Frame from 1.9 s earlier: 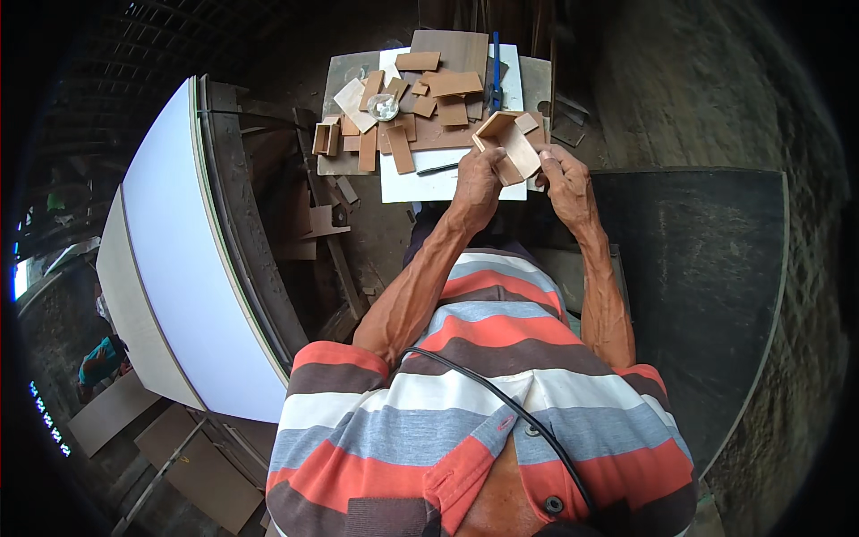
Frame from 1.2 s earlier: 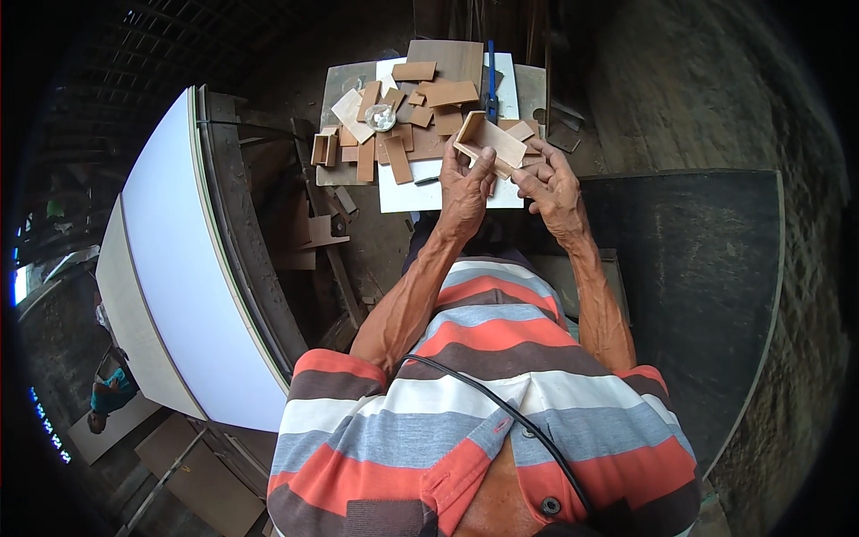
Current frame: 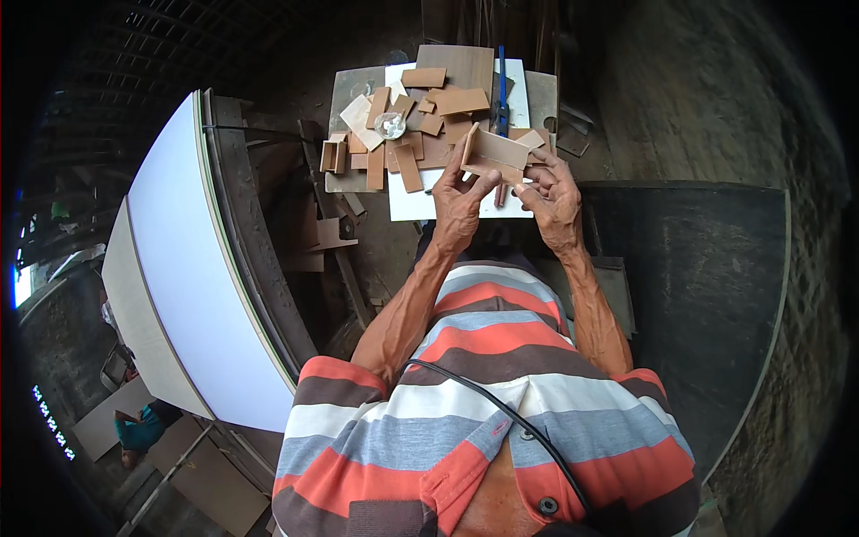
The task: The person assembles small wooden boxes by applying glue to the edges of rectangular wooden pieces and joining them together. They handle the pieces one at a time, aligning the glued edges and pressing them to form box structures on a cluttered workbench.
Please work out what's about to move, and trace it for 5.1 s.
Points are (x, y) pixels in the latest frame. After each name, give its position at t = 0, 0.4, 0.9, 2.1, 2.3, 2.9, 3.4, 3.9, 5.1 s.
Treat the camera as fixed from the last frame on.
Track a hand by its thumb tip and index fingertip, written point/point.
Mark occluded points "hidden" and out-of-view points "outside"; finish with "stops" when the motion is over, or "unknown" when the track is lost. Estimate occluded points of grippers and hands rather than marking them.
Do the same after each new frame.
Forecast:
partly assembled wooden box: (494, 156) (495, 152) (494, 160) (428, 151) (425, 148) (408, 159) (411, 165) (413, 173) (466, 153)
small pale rectangular wooden panel: (532, 140) (532, 140) (532, 140) (532, 140) (532, 140) (532, 140) (532, 140) (525, 142) (455, 169)
left hand: (496, 177)/(474, 139) (497, 175)/(482, 143) (498, 185)/(487, 159) (435, 166)/(432, 158) (431, 163)/(428, 155) (416, 178)/(401, 163) (418, 184)/(405, 170) (416, 192)/(403, 183) (464, 184)/(461, 153)
right hand: (519, 189)/(531, 155) (523, 183)/(534, 160) (522, 189)/(537, 152) (513, 160)/(513, 171) (499, 167)/(496, 178) (531, 171)/(529, 177) (544, 159)/(545, 163) (526, 157)/(547, 139) (499, 180)/(497, 161)

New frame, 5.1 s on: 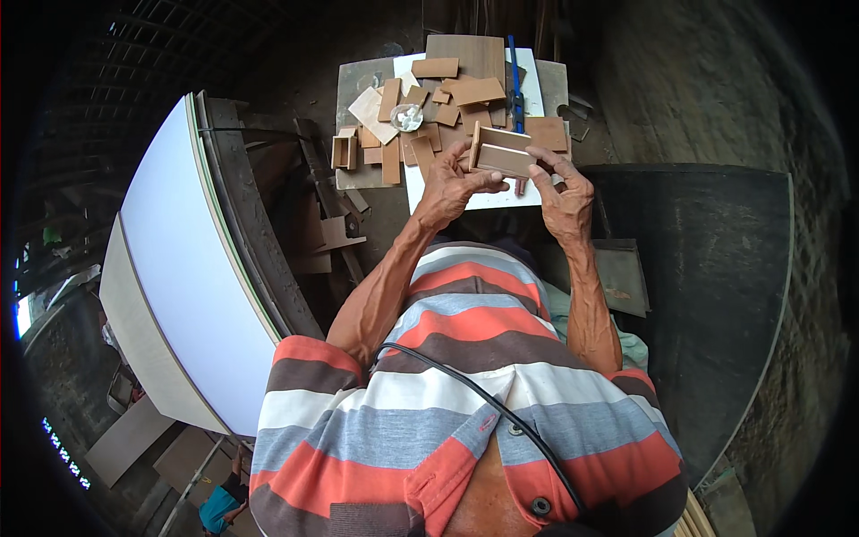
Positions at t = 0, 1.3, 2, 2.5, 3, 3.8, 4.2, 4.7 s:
partly assembled wooden box: (498, 144) (500, 163) (501, 162) (502, 151) stops
left hand: (499, 175)/(489, 144) (503, 186)/(499, 168) (505, 187)/(499, 164) (503, 183)/(499, 165) (504, 179)/(502, 163) (498, 176)/(494, 156) stops
right hand: (534, 170)/(531, 151) (545, 173)/(537, 162) (544, 175)/(536, 165) (536, 177)/(530, 165) (539, 179)/(552, 132) (530, 183)/(553, 132) (533, 186)/(548, 136) (529, 182)/(540, 142)

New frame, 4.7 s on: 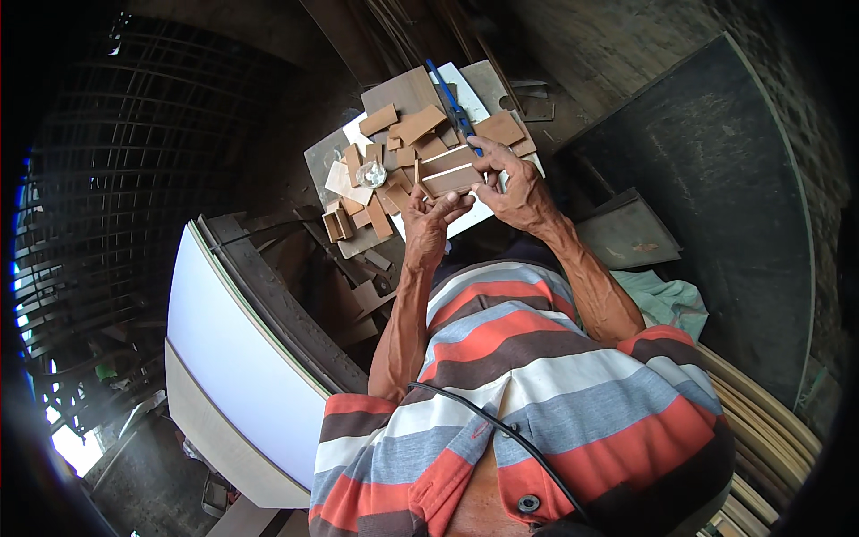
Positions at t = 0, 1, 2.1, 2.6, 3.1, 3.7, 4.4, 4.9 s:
partly assembled wooden box: (446, 165) (446, 170) (436, 213) (409, 243) (404, 235) (364, 244) (366, 224) (395, 205)
small pale rectangular wooden panel: (452, 180) (499, 144) (495, 171) (463, 165) stops
left hand: (455, 194)/(446, 177) (451, 193)/(442, 177) (442, 228)/(431, 217) (419, 257)/(406, 247) (411, 250)/(399, 237) (371, 256)/(363, 246) (370, 239)/(364, 229) (397, 220)/(390, 211)
right hand: (482, 186)/(474, 146) (522, 150)/(519, 148) (506, 176)/(507, 167) (475, 158)/(473, 152) (481, 153)/(483, 149) (466, 178)/(471, 183) (448, 197)/(453, 199) (487, 179)/(489, 181)

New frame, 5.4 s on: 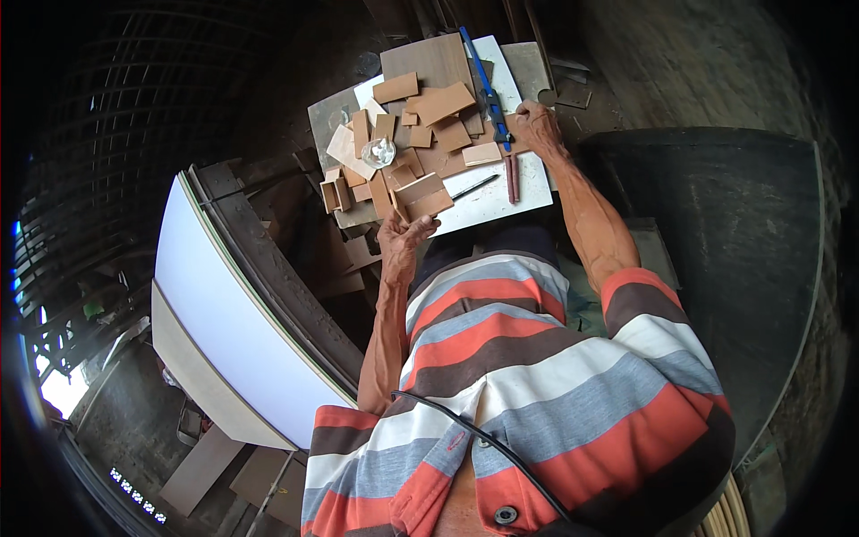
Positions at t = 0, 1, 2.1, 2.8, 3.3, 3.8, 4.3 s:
partly assembled wooden box: (421, 199) (421, 200) (405, 206) (395, 215) (398, 207) (385, 211) (382, 214)
left hand: (428, 217)/(416, 205) (428, 217)/(415, 204) (412, 223)/(402, 210) (402, 230)/(392, 217) (404, 224)/(393, 209) (391, 229)/(382, 214) (387, 231)/(377, 214)
right hand: (519, 115)/(520, 113) (520, 104)/(518, 100) (489, 85)/(491, 78) (493, 75)/(494, 76) (492, 110)/(505, 115) (410, 136)/(410, 119) (405, 138)/(411, 131)

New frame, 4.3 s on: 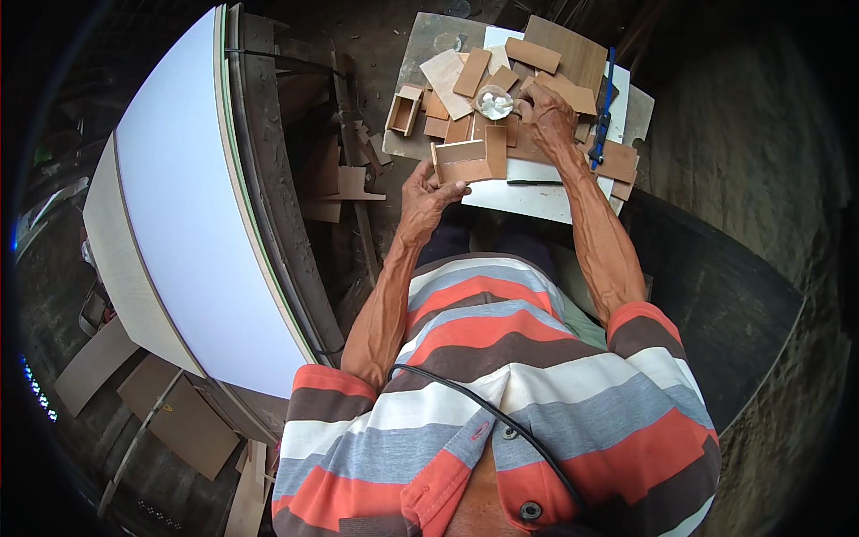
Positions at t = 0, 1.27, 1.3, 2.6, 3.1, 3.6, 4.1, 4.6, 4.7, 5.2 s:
partly assembled wooden box: (460, 162) (486, 150) (488, 150) (504, 150) (508, 150) (514, 151) (516, 151) stops
thin wooden glue stick: (510, 105) (546, 145) (547, 145) (547, 164) (557, 163) (561, 168) (571, 167) (553, 163) (571, 167) (580, 164)
left hand: (463, 184)/(449, 159) (489, 174)/(474, 144) (491, 175)/(475, 143) (507, 173)/(489, 145) (510, 173)/(497, 147) (513, 174)/(502, 149) (518, 177)/(502, 146) (520, 175)/(508, 147) (521, 174)/(508, 146) (513, 164)/(511, 145)
right hand: (518, 104)/(526, 100) (582, 146)/(575, 142) (583, 148)/(576, 144) (575, 162)/(576, 161) (588, 163)/(587, 159) (595, 170)/(592, 163) (596, 170)/(592, 165) (582, 163)/(582, 161) (598, 168)/(596, 168) (605, 177)/(601, 166)

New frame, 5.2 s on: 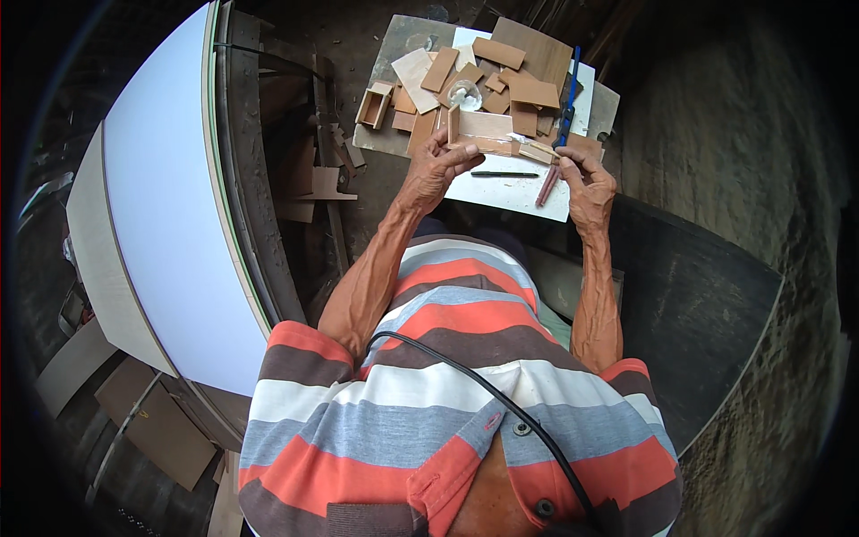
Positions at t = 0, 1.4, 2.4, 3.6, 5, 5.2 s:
partly assembled wooden box: (479, 132) (491, 149) (473, 139) (454, 115) (469, 125) (467, 125)
thin wooden glue stick: (537, 145) (509, 144) (526, 127) hidden hidden hidden
left hand: (472, 148)/(472, 133) (491, 170)/(482, 136) (471, 160)/(461, 135) (461, 139)/(440, 107) (470, 151)/(451, 115) (469, 151)/(451, 116)
right hand: (565, 160)/(560, 150) (521, 137)/(516, 129) (554, 132)/(553, 126) (498, 136)/(493, 116) (519, 146)/(513, 131) (517, 146)/(515, 129)

